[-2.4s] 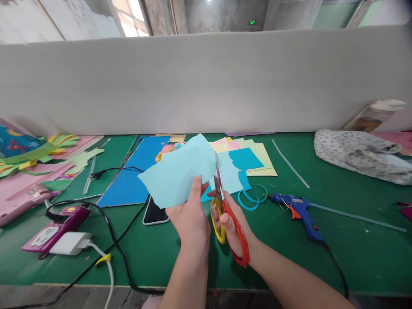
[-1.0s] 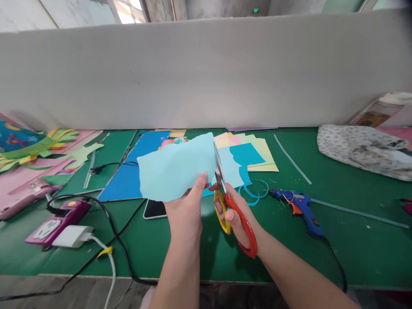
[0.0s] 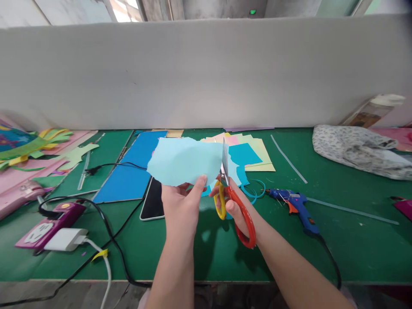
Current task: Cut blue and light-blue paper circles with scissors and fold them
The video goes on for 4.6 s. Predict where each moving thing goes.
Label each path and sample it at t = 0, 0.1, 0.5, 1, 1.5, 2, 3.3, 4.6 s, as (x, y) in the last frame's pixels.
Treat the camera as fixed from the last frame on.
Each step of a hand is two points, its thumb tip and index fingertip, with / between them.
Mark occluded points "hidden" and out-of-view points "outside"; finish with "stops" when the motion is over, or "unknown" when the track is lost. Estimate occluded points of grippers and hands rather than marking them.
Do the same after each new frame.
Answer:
red and yellow scissors: (229, 191) (229, 191) (228, 190) (228, 190) (225, 194) (221, 195) (269, 206) (243, 220)
light-blue paper cutout: (187, 161) (187, 161) (184, 158) (180, 153) (173, 149) (161, 147) (191, 163) (216, 175)
left hand: (206, 175)/(186, 161) (207, 175)/(186, 161) (205, 174)/(181, 161) (199, 173)/(168, 155) (183, 171)/(158, 162) (168, 171)/(151, 167) (193, 169)/(189, 168) (207, 186)/(206, 183)
right hand: (228, 202)/(213, 179) (229, 200)/(213, 178) (230, 202)/(217, 180) (230, 204)/(215, 183) (224, 207)/(212, 188) (217, 210)/(210, 193) (250, 201)/(261, 185) (236, 225)/(230, 213)

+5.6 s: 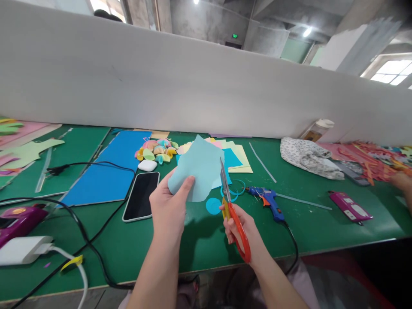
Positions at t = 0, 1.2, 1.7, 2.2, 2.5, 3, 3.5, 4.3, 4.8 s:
light-blue paper cutout: (197, 169) (206, 175) (197, 174) (199, 170) (201, 172) (200, 172) (194, 169) (199, 170) (202, 173)
left hand: (193, 175)/(182, 166) (202, 180)/(193, 171) (188, 175)/(180, 165) (209, 181)/(198, 174) (210, 181)/(194, 178) (210, 182)/(193, 179) (203, 179)/(179, 167) (206, 182)/(180, 160) (212, 189)/(173, 154)
right hand: (228, 214)/(220, 210) (238, 225)/(219, 208) (235, 232)/(219, 218) (230, 229)/(214, 214) (232, 234)/(212, 212) (227, 226)/(212, 216) (223, 234)/(214, 221) (230, 230)/(217, 217) (236, 228)/(216, 211)

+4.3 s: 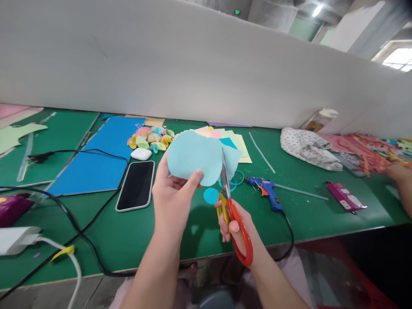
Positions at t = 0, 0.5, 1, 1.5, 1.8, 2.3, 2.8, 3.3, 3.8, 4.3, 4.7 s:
red and yellow scissors: (229, 201) (231, 201) (229, 202) (235, 202) (235, 202) (235, 201) (236, 202) (235, 202) (234, 203) (237, 196) (241, 189)
light-blue paper cutout: (196, 158) (200, 162) (197, 156) (204, 162) (203, 163) (207, 165) (208, 166) (206, 164) (202, 161) (206, 163) (206, 170)
left hand: (203, 171)/(175, 147) (210, 179)/(166, 140) (204, 172)/(152, 144) (206, 177)/(167, 142) (207, 177)/(170, 144) (214, 177)/(178, 148) (215, 177)/(180, 148) (212, 176)/(178, 147) (207, 172)/(173, 148) (210, 172)/(186, 150) (207, 176)/(190, 153)
right hand: (229, 221)/(215, 207) (235, 220)/(214, 202) (227, 219)/(218, 209) (235, 213)/(221, 205) (235, 217)/(221, 206) (237, 217)/(219, 201) (237, 216)/(219, 200) (235, 219)/(221, 206) (228, 216)/(225, 210) (234, 209)/(230, 205) (248, 195)/(230, 197)

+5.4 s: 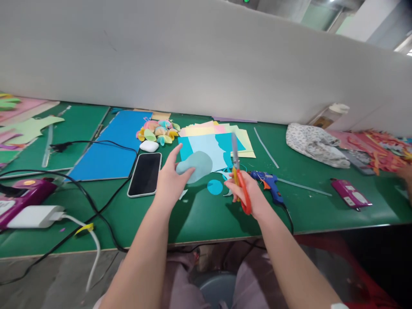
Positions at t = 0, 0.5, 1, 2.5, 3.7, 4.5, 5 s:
red and yellow scissors: (238, 173) (214, 177) (246, 165) (223, 206) (231, 204) (231, 218) (214, 245)
light-blue paper cutout: (196, 166) (182, 173) (179, 178) (182, 199) (195, 205) (190, 201) (178, 198)
small blue paper circle: (214, 187) (214, 187) (214, 187) (209, 208) (197, 198) (192, 194) (185, 188)
left hand: (194, 168)/(182, 145) (179, 171)/(165, 152) (176, 176)/(163, 157) (178, 198)/(169, 175) (191, 204)/(181, 181) (187, 200)/(183, 189) (172, 203)/(169, 195)
right hand: (225, 181)/(229, 177) (223, 188)/(218, 176) (247, 175)/(246, 164) (205, 216)/(213, 207) (220, 209)/(229, 204) (225, 229)/(229, 217) (200, 268)/(202, 245)

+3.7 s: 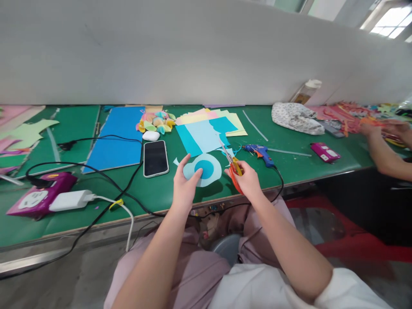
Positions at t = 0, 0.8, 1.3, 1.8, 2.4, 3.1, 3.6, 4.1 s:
red and yellow scissors: (232, 166) (234, 174) (225, 187) (227, 185) stops
light-blue paper cutout: (204, 170) (200, 167) (196, 149) (203, 157) (205, 157) (204, 157) (202, 156) (200, 156)
small blue paper circle: (204, 169) (199, 166) (197, 151) (206, 158) (208, 158) (207, 158) (205, 158) (204, 157)
left hand: (202, 168)/(189, 155) (198, 165)/(192, 160) (193, 152)/(189, 150) (203, 161)/(201, 161) (206, 159)/(204, 160) (206, 158)/(204, 158) (204, 157)/(201, 155) (203, 157)/(198, 156)
right hand: (224, 170)/(231, 168) (230, 180)/(232, 175) (218, 199)/(216, 190) (218, 196)/(213, 190) (224, 194)/(216, 191) (227, 194)/(217, 193) (226, 195)/(218, 195) (225, 197)/(219, 196)

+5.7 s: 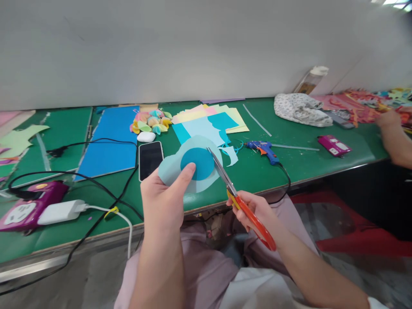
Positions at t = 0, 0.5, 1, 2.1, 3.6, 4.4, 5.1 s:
red and yellow scissors: (234, 196) (237, 196) (239, 196) (255, 192) (279, 166) (260, 161) (260, 158)
light-blue paper cutout: (196, 163) (196, 165) (196, 166) (195, 164) (222, 165) (233, 188) (233, 183)
small blue paper circle: (198, 164) (197, 165) (198, 167) (195, 164) (222, 164) (233, 185) (234, 181)
left hand: (196, 162)/(187, 162) (196, 164)/(186, 162) (197, 166)/(186, 163) (194, 162)/(185, 160) (219, 165)/(214, 161) (233, 178)/(229, 180) (234, 178)/(229, 180)
right hand: (224, 214)/(228, 208) (230, 213)/(232, 209) (232, 218)/(236, 211) (256, 210)/(244, 206) (245, 172)/(256, 163) (241, 183)/(246, 170) (241, 180)/(245, 168)

